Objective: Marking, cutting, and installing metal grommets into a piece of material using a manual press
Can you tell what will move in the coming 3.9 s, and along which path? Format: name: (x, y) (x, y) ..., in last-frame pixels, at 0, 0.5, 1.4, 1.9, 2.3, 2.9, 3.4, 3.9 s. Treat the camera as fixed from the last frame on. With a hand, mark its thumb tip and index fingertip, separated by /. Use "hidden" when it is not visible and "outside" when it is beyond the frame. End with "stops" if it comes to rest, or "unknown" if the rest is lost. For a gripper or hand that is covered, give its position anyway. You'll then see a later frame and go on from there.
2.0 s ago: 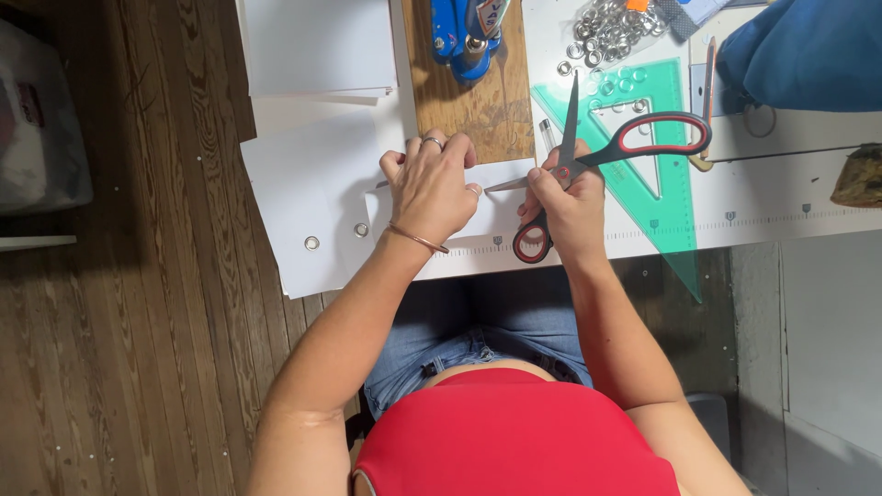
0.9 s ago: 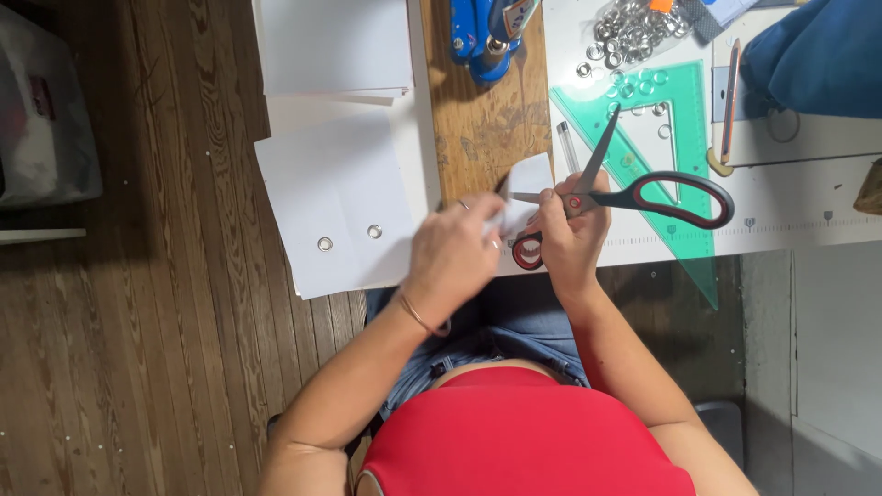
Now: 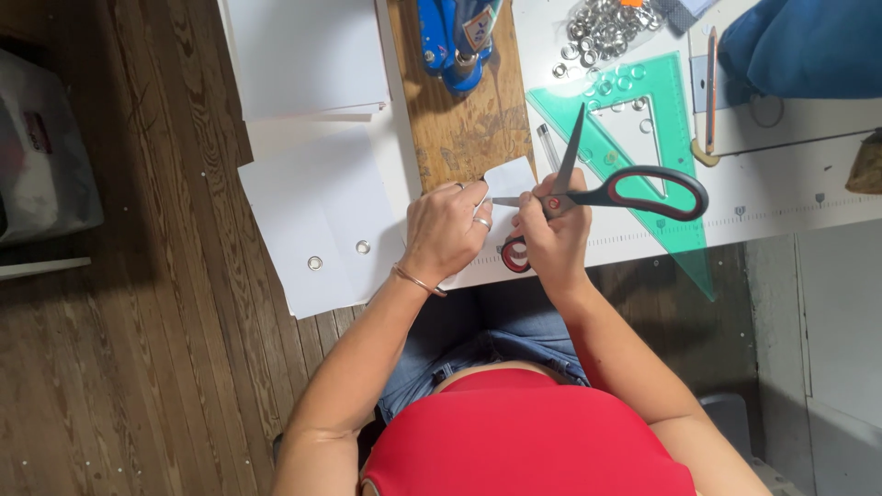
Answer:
red and black scissors: (557, 203) (562, 197) (669, 155) stops
creased white paper sheet: (496, 201) (488, 207) (506, 225) (491, 175) (442, 160) (379, 104) (402, 81) (428, 47)
left hand: (488, 200)/(477, 213) (474, 207)/(467, 200) (502, 214)/(503, 214) (341, 162)/(427, 170) (442, 220)/(426, 192) (384, 142)/(353, 101) (387, 109)/(356, 57) (455, 51)/(428, 4)
right hand: (528, 195)/(537, 197) (534, 192)/(540, 192) (578, 204)/(569, 172) (572, 170)/(582, 153) (515, 208)/(536, 173) (473, 114)/(457, 68) (485, 84)/(487, 46) (463, 61)/(495, 38)

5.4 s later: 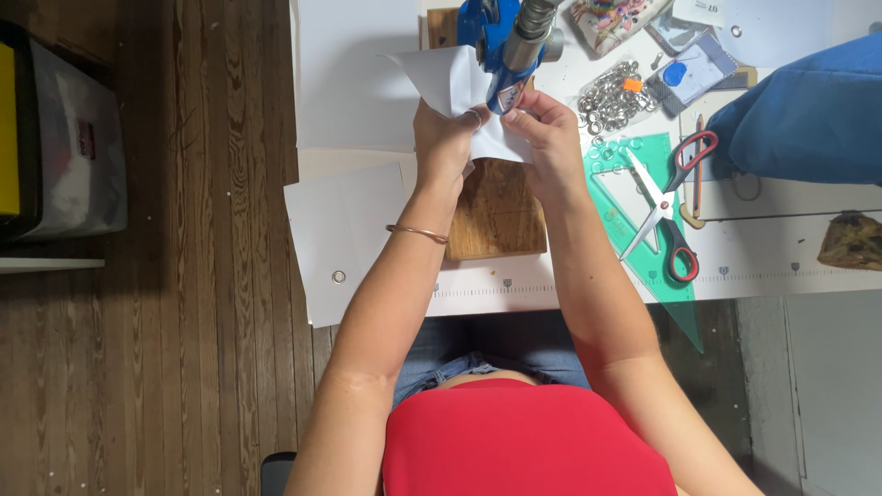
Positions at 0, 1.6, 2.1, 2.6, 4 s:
left hand: (486, 107)/(465, 78) (487, 99)/(438, 66) (493, 103)/(443, 65) (490, 110)/(455, 68) (477, 109)/(453, 81)

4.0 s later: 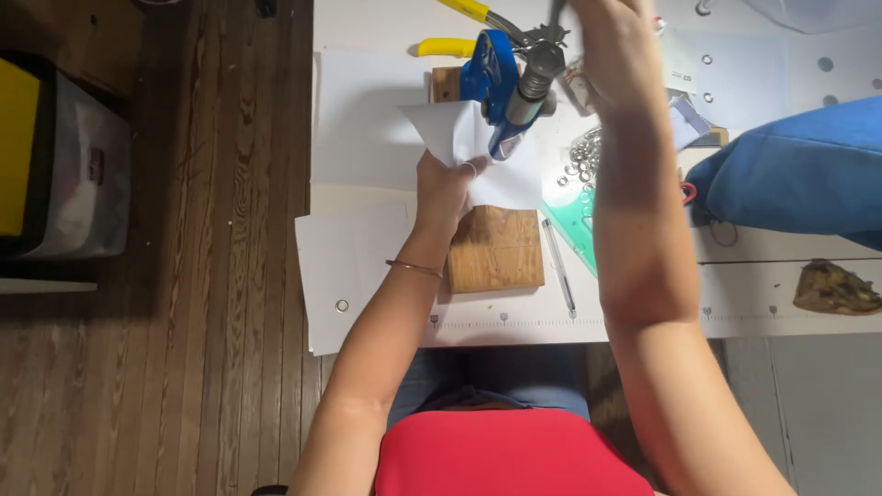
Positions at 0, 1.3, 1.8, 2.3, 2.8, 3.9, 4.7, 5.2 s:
creased white paper sheet: (480, 149) (475, 174) (482, 178) (489, 173) (502, 172) (505, 173) stops
left hand: (486, 157)/(464, 131) (501, 193)/(479, 164) (508, 191)/(487, 161) (478, 164)/(468, 143) (480, 167)/(452, 104) (499, 165)/(500, 149) stops
right hand: outside/(575, 11) (506, 189)/(511, 185) (570, 176)/(552, 162) (528, 167)/(537, 134) (540, 168)/(549, 133) (535, 170)/(546, 133) (566, 146)/(574, 122) unknown

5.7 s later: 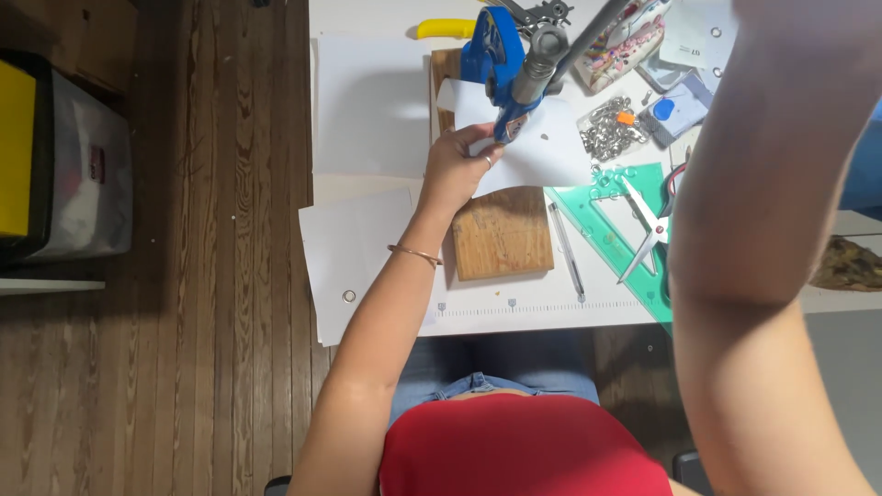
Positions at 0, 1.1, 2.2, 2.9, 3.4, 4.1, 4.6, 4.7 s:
creased white paper sheet: (521, 149) (520, 152) (512, 156) (514, 183) (511, 184) (487, 170) stops
blue grommet press with lever: (507, 69) (513, 27) (514, 88) stops
green triangular set square: (627, 237) (627, 237) (627, 237) (627, 237) (627, 237) (634, 216) (666, 223) (656, 217)
left hand: (505, 150)/(501, 130) (503, 154)/(504, 129) (503, 175)/(480, 124) (507, 218)/(492, 165) (485, 216)/(478, 175) (461, 198)/(455, 163) stops
right hand: outside (617, 252)/(676, 299) (598, 179)/(606, 165) (608, 187)/(637, 165) (555, 211)/(590, 171) (616, 246)/(600, 251) (615, 225)/(603, 210) (596, 227)/(586, 207)

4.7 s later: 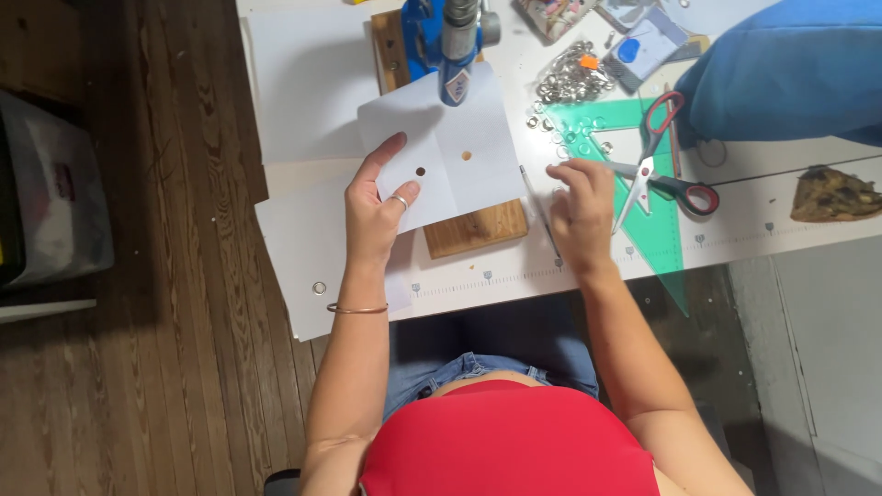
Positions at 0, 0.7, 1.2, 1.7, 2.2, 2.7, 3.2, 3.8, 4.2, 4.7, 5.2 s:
creased white paper sheet: (440, 149) (395, 183) (376, 169) (376, 179) (349, 167) stops
clear ballpoint pen: (540, 215) (540, 215) (540, 215) (540, 215) (540, 215) hidden hidden hidden (487, 205) (508, 226) (508, 226)
silver metal grommet: hidden (528, 121) (528, 121) (528, 127) (524, 143) (469, 109) (443, 118) (448, 115) (448, 115) hidden hidden
left hand: (413, 182)/(395, 139) (354, 228)/(312, 203) (389, 227)/(369, 205) (369, 225)/(362, 208) (347, 223)/(346, 208) (344, 228)/(342, 210) (343, 229)/(342, 213) (348, 221)/(344, 201) (350, 222)/(346, 201) (346, 220)/(343, 206) (348, 219)/(347, 209)
right hand: (563, 189)/(549, 170) (436, 191)/(429, 181) (462, 204)/(463, 169) (530, 132)/(528, 127) (529, 141)/(529, 144) (469, 113)/(473, 93) (449, 103)/(451, 105) (500, 199)/(498, 171) (492, 202)/(485, 178) (549, 111)/(549, 89) (553, 96)/(551, 94)

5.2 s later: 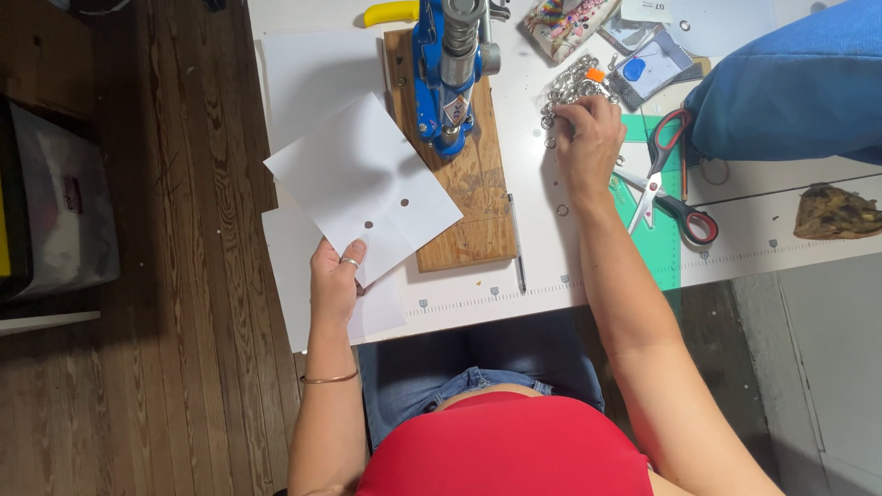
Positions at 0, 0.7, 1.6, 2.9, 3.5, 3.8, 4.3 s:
creased white paper sheet: (362, 186) (370, 188) (407, 198) (384, 202) (376, 183) (393, 157) (398, 155)
clear ballpoint pen: (517, 244) (517, 244) (506, 251) (574, 240) (561, 244) stops
silver metal grommet: (555, 114) (512, 156) (512, 156) (512, 156) (512, 156) (512, 156) hidden
thin metal washer ring: (562, 211) (562, 211) (562, 211) hidden (624, 295) (568, 221) (525, 141)
left hand: (360, 237)/(358, 226) (367, 236)/(366, 222) (419, 237)/(419, 223) (404, 240)/(389, 227) (381, 235)/(368, 217) (400, 207)/(391, 188) (414, 189)/(405, 176)
right hand: (560, 116)/(558, 114) (530, 146)/(523, 140) (502, 228)/(479, 199) (617, 259)/(593, 244) (623, 289)/(625, 295) (566, 226)/(573, 218) (523, 143)/(526, 147)

